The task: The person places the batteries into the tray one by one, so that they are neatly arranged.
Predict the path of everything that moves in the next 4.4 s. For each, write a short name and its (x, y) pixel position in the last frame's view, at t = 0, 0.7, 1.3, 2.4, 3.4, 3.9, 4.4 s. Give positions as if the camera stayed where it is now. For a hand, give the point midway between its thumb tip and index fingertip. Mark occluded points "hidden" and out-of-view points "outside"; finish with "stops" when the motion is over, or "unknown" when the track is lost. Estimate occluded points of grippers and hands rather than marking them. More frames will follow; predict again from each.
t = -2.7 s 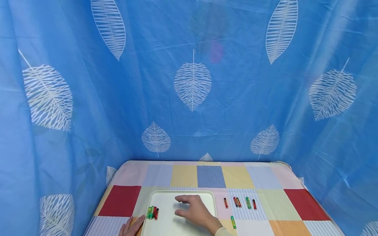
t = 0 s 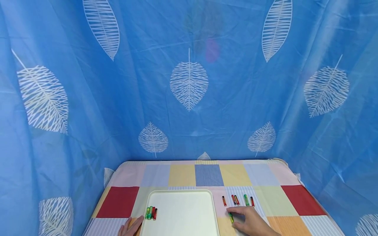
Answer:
green and yellow battery: (232, 219) (227, 214) (210, 209) (180, 208) (160, 212) stops
right hand: (230, 221) (225, 216) (209, 211) (179, 209) (158, 214) stops

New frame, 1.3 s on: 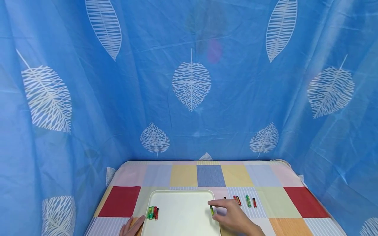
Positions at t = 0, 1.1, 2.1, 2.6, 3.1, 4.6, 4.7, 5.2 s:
green and yellow battery: (212, 210) (182, 209) (162, 213) (160, 213) stops
right hand: (211, 212) (181, 210) (160, 214) (157, 215) (159, 214) (195, 207) (199, 208) (218, 210)

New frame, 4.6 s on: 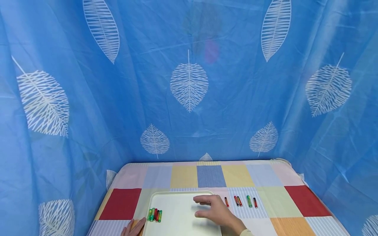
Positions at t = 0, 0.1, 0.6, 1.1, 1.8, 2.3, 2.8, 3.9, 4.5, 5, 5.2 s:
red and black battery: (255, 203) (255, 203) (255, 203) (255, 203) (255, 203) (255, 203) (256, 202) (225, 203) (203, 204) (187, 207) (182, 208)
right hand: (195, 208) (199, 209) (219, 211) (240, 209) (256, 204) (255, 203) (256, 203) (225, 203) (203, 204) (186, 207) (181, 208)

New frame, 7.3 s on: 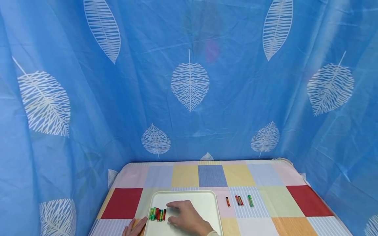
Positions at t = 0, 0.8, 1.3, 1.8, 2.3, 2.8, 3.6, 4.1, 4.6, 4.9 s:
large green battery: (250, 201) (250, 201) (250, 201) (250, 201) (250, 201) (251, 201) (248, 200) (231, 199) (210, 201) (199, 204)
right hand: (168, 214) (201, 207) (225, 204) (244, 204) (252, 203) (251, 201) (247, 200) (231, 199) (210, 201) (198, 204)

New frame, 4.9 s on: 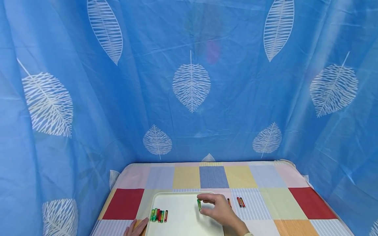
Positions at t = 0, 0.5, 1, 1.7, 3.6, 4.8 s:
large green battery: (200, 205) (186, 209) (176, 212) (169, 215) stops
right hand: (199, 206) (186, 209) (175, 212) (168, 217) (183, 213) (220, 208)

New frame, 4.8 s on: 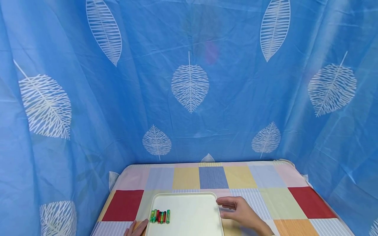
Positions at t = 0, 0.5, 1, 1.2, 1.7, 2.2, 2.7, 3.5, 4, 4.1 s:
right hand: (220, 208) (232, 208) (244, 206) (248, 206) (253, 205) (252, 204) (249, 204) (242, 204) stops

